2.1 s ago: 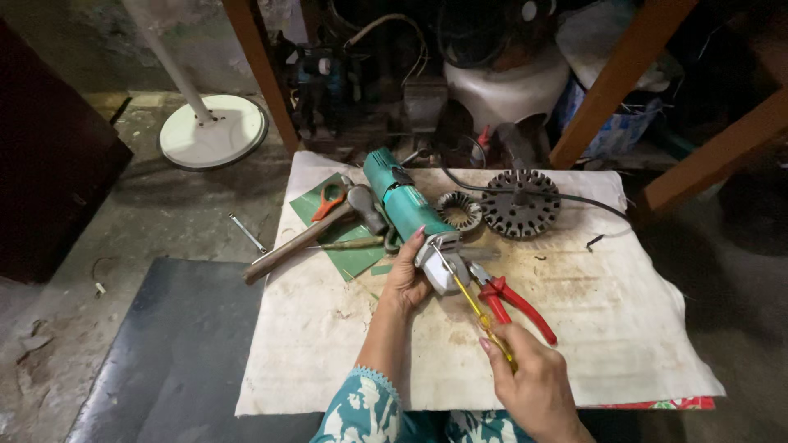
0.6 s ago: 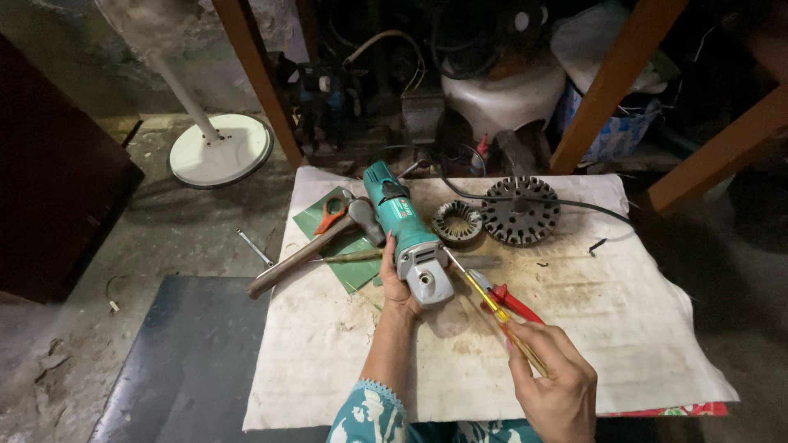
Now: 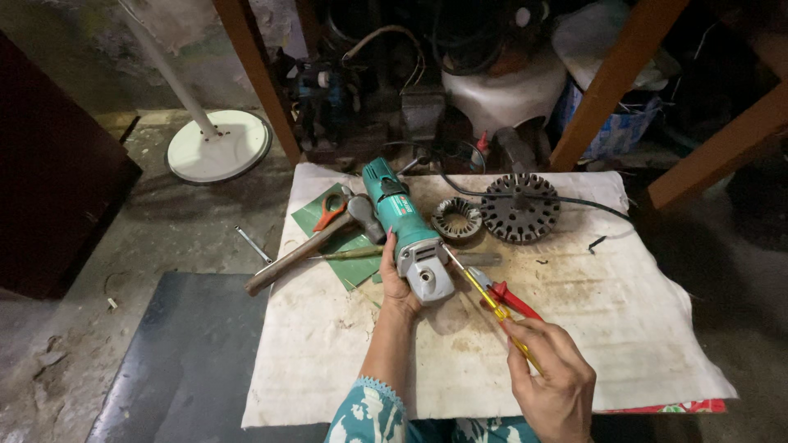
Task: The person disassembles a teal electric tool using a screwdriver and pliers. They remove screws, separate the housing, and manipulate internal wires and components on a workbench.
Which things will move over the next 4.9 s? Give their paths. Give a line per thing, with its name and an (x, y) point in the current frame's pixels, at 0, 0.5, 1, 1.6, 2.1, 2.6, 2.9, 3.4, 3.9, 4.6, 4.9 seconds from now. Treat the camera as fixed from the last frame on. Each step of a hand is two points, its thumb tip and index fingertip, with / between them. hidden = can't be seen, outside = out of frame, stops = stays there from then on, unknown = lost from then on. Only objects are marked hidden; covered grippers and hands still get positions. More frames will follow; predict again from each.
right hand: (512, 342)/(512, 319) (514, 341)/(512, 318) (508, 340)/(506, 319) (534, 314)/(524, 313) (509, 330)/(521, 316) (491, 334)/(500, 327) (499, 319)/(508, 314) (516, 320)/(525, 305) (524, 339)/(508, 300) (528, 309)/(516, 308) (509, 329)/(509, 307)

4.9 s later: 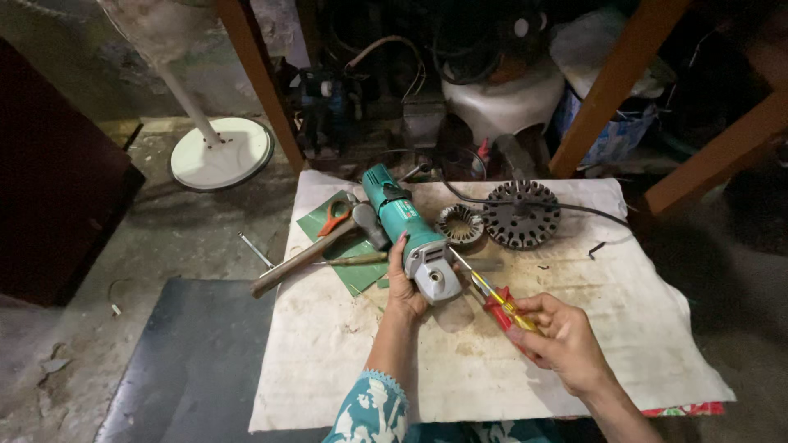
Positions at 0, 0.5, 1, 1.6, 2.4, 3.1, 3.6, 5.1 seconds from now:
right hand: (513, 330)/(512, 309) (526, 315)/(520, 288) (520, 320)/(518, 304) (516, 325)/(516, 307) (519, 321)/(522, 304) (517, 322)/(519, 304) (523, 320)/(523, 301) (521, 315)/(523, 305)

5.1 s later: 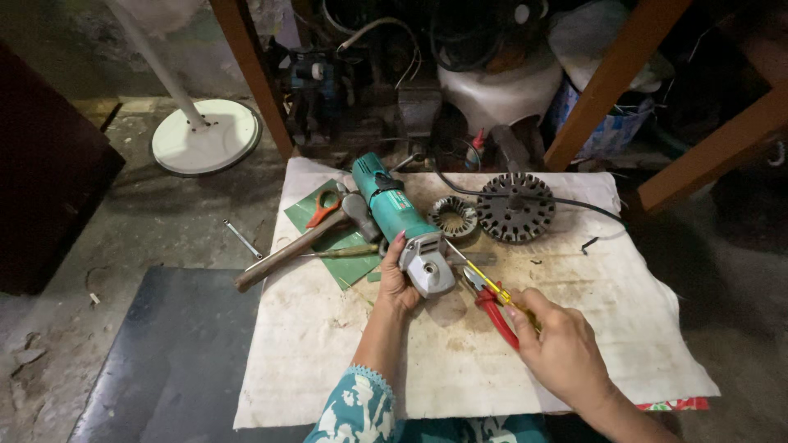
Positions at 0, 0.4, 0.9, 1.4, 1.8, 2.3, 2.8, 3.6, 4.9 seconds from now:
yellow screwdriver: (501, 293) (501, 294) (486, 312) (477, 309) stops
right hand: (513, 311)/(516, 301) (523, 301)/(519, 307) (508, 344)/(512, 324) (493, 339)/(497, 316) (493, 339)/(495, 317) (494, 342)/(493, 321) (494, 342)/(493, 322) (503, 349)/(488, 324) (488, 338)/(490, 322)

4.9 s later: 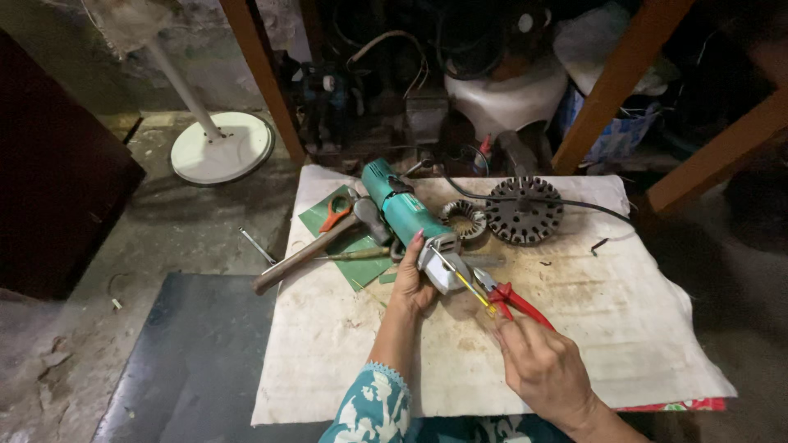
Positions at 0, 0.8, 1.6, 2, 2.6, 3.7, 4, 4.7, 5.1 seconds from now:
right hand: (499, 338)/(500, 323) (485, 335)/(489, 323) (494, 328)/(495, 323) (483, 333)/(487, 321) (494, 334)/(495, 323) (496, 335)/(496, 316) (489, 334)/(494, 321) (494, 334)/(494, 317) (488, 327)/(492, 317)

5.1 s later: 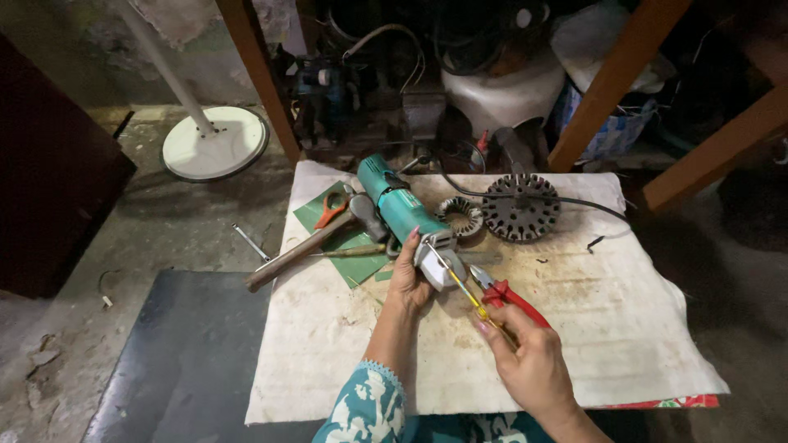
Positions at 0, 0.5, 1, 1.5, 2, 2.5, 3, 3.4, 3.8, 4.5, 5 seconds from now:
teal angle grinder with silver head: (409, 220) (409, 221) (409, 221) (408, 219) (410, 221) (407, 220) (409, 220) (410, 220) (406, 222) (442, 236) (456, 234)
yellow screwdriver: (479, 309) (489, 325) (483, 318) (488, 316) (488, 313) (487, 319) (498, 322) (500, 327) (567, 285) (602, 260) (602, 260)
left hand: (415, 231)/(430, 228) (416, 232)/(434, 230) (418, 233)/(434, 231) (414, 230)/(433, 230) (417, 232)/(430, 227) (415, 231)/(434, 230) (415, 230)/(433, 229) (414, 233)/(427, 227) (396, 232)/(439, 235) (462, 278)/(470, 255) (470, 267)/(483, 251)
right hand: (485, 324)/(489, 314) (497, 322)/(494, 317) (508, 341)/(496, 301) (495, 317)/(490, 320) (498, 326)/(508, 307) (487, 328)/(487, 316) (494, 321)/(490, 317) (499, 322)/(491, 315) (560, 311)/(569, 301) (480, 312)/(512, 273) (494, 289)/(518, 246)

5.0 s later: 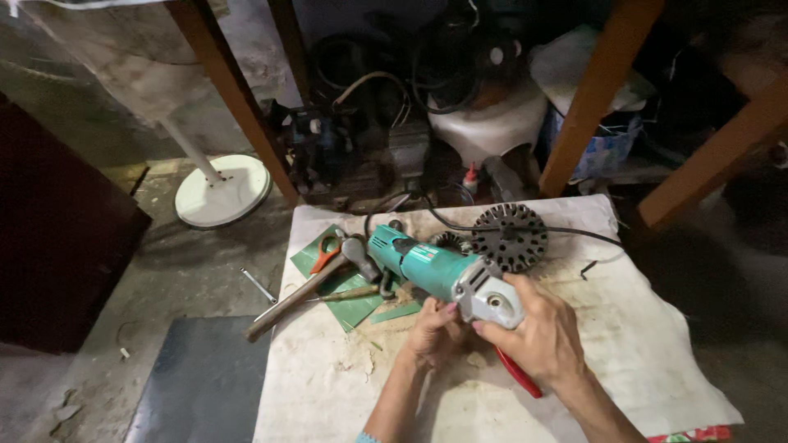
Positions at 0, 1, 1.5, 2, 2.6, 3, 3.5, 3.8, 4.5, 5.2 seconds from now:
teal angle grinder with silver head: (443, 273) (419, 217) (431, 237) (446, 244) (419, 239) (412, 236) (427, 247) (440, 253) (463, 273) (468, 273)
red-handled pliers: (515, 369) (498, 323) (536, 269) (640, 233) (595, 253) (567, 237) (506, 284) (533, 302) (579, 322) (663, 331)
left hand: (459, 305)/(474, 287) (451, 243)/(417, 192) (452, 262)/(425, 211) (463, 265)/(437, 219) (442, 265)/(418, 218) (442, 255)/(416, 216) (451, 259)/(424, 218) (461, 266)/(435, 227) (478, 288)/(464, 243) (482, 292)/(469, 248)
right hand: (484, 327)/(504, 281) (498, 346)/(500, 306) (534, 326)/(560, 272) (574, 273)/(648, 208) (561, 296)/(618, 214) (536, 285)/(586, 206) (519, 329)/(536, 234) (537, 328)/(550, 262) (559, 329)/(580, 299) (583, 321)/(608, 288)

